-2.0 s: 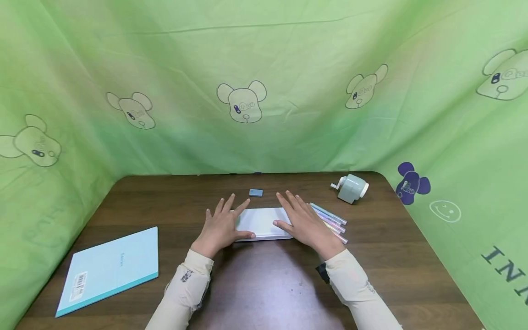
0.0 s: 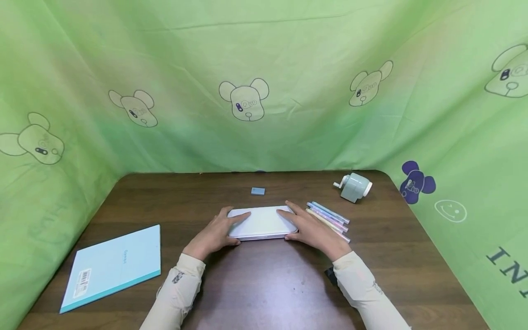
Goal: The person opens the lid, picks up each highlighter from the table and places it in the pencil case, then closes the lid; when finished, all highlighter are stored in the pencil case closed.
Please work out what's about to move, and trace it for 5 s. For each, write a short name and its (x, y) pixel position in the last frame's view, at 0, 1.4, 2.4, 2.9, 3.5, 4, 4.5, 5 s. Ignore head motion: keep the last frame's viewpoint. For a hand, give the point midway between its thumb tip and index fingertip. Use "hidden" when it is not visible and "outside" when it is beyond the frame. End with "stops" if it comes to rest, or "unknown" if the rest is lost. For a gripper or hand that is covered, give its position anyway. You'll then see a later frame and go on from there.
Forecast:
left hand: (246, 229) (246, 228) (245, 226) (241, 226) (239, 226) (239, 225) stops
right hand: (286, 225) (287, 223) (287, 221) (287, 217) (288, 211) (291, 209) (293, 206) (294, 199)

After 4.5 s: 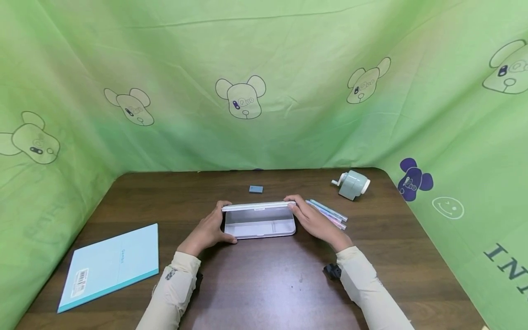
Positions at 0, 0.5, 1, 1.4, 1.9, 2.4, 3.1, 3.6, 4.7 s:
right hand: (291, 204) (292, 197) (294, 195) (295, 192) (296, 190) (310, 190) (351, 206) (351, 216) (349, 216)

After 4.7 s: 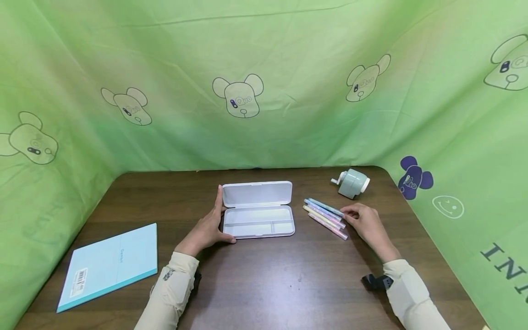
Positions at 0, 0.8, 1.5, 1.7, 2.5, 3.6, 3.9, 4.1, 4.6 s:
pale green highlighter: (327, 207) (324, 203) (308, 206) (300, 207) (277, 212) (254, 216) (247, 216) stops
right hand: (348, 216) (347, 210) (330, 211) (323, 211) (299, 214) (275, 215) (268, 215) stops

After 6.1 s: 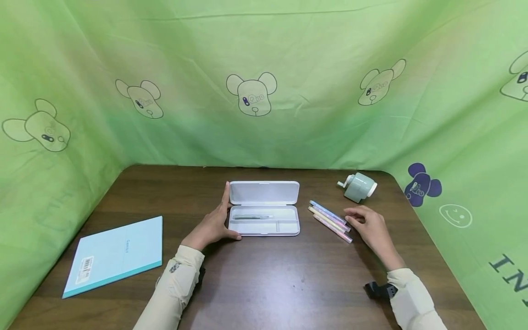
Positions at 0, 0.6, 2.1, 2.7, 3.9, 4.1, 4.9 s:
light blue highlighter: (328, 212) (328, 211) (326, 206) (313, 209) (287, 209) (283, 209) (268, 210)
right hand: (352, 215) (349, 221) (348, 215) (332, 215) (308, 214) (304, 213) (288, 212)

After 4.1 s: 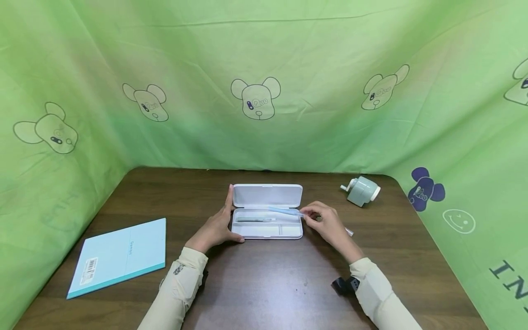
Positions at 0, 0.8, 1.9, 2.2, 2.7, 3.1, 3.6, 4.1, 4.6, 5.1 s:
light blue highlighter: (286, 212) (271, 212) (256, 212) (255, 213) stops
pinkish purple highlighter: (334, 223) (334, 223) (334, 223) (334, 223) (334, 223) (334, 223) (334, 223) (333, 222) (330, 218) (319, 216)
right hand: (307, 216) (291, 215) (275, 214) (273, 214) (301, 212) (346, 220) (355, 231) (353, 234) (353, 229) (341, 223)

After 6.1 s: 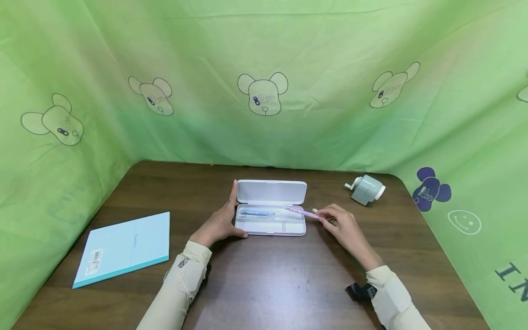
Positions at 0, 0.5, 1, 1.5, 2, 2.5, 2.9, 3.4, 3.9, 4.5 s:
pinkish purple highlighter: (303, 213) (295, 212) (288, 211) (281, 210) (277, 211) (270, 210) (264, 211) (260, 213) stops
right hand: (323, 218) (316, 217) (307, 215) (301, 214) (298, 213) (289, 214) (283, 214) (284, 212) (332, 220) (348, 231)

